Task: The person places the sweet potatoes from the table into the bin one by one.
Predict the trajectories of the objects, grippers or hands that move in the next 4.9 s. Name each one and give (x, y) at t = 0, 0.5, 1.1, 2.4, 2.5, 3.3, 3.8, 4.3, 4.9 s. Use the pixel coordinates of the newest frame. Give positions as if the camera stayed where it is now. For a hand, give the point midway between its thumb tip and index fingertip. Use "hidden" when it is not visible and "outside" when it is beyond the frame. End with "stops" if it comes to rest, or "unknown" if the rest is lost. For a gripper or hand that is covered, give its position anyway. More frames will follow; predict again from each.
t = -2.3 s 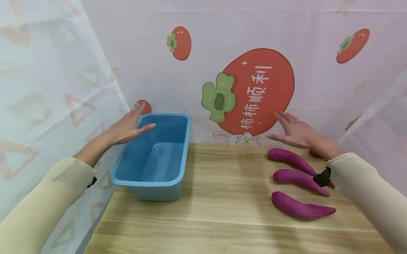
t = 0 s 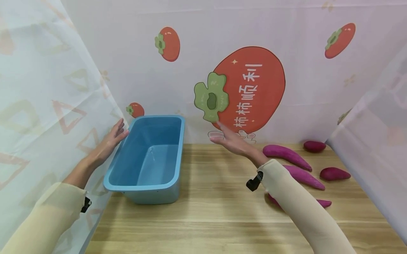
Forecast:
blue plastic bin: (149, 159) (149, 159) (149, 159) (150, 159) (150, 159) (161, 159) (171, 160) (180, 160) (194, 161)
left hand: (123, 125) (122, 127) (122, 129) (130, 134) (131, 135) (143, 139) (154, 140) (161, 139) unknown
right hand: (213, 128) (201, 129) (188, 131) (176, 142) (177, 143) (188, 144) (197, 144) (205, 144) (219, 146)

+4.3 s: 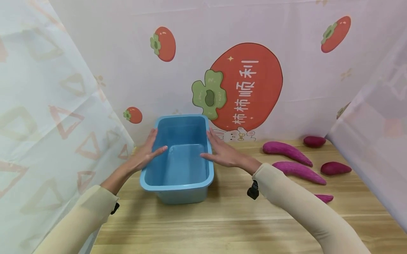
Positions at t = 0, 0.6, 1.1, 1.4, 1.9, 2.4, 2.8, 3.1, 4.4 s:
blue plastic bin: (179, 159) (193, 159) (201, 159) (207, 159) (215, 159) (223, 158) stops
right hand: (204, 142) (217, 143) (226, 143) (231, 143) (240, 143) (247, 144) unknown

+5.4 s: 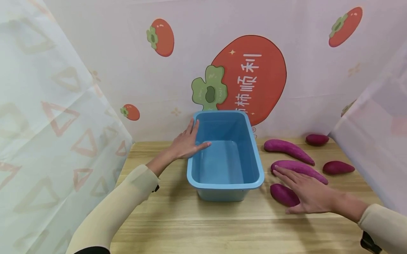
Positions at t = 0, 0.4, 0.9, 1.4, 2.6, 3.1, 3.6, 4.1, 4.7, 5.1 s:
long purple sweet potato: (299, 199) (299, 199) (299, 199) (299, 199) (298, 198) (299, 198) (301, 194) (305, 187) (308, 174) (310, 164)
right hand: (281, 193) (281, 199) (280, 202) (278, 200) (276, 194) (279, 195) (282, 192) (286, 185) (289, 171) (290, 162)

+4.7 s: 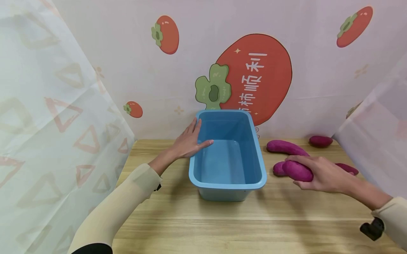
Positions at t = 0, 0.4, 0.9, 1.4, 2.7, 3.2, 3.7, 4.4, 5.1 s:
long purple sweet potato: (312, 176) (314, 166) (311, 153) (304, 143) (272, 123) (257, 121) (243, 118) (233, 116) (226, 116)
right hand: (292, 173) (294, 163) (290, 152) (283, 143) (252, 124) (237, 123) (224, 119) (215, 117) (207, 117)

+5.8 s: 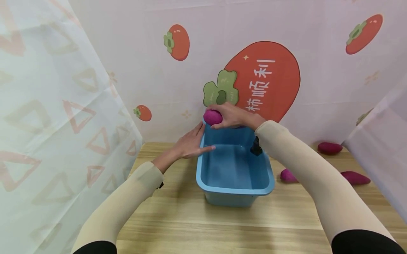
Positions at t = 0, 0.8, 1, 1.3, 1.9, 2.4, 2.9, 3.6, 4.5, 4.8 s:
long purple sweet potato: (227, 121) (226, 122) (226, 126) (229, 134) (226, 168) stops
right hand: (209, 121) (210, 123) (211, 124) (215, 128) (218, 122) (224, 121) (234, 120) (252, 124) (275, 135) (279, 140)

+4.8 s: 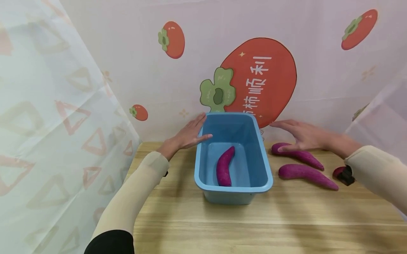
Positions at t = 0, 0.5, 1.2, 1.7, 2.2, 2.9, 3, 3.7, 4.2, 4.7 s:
right hand: (276, 137) (282, 146) (286, 155) (288, 163) (289, 168) (289, 172) (289, 172) (288, 174) stops

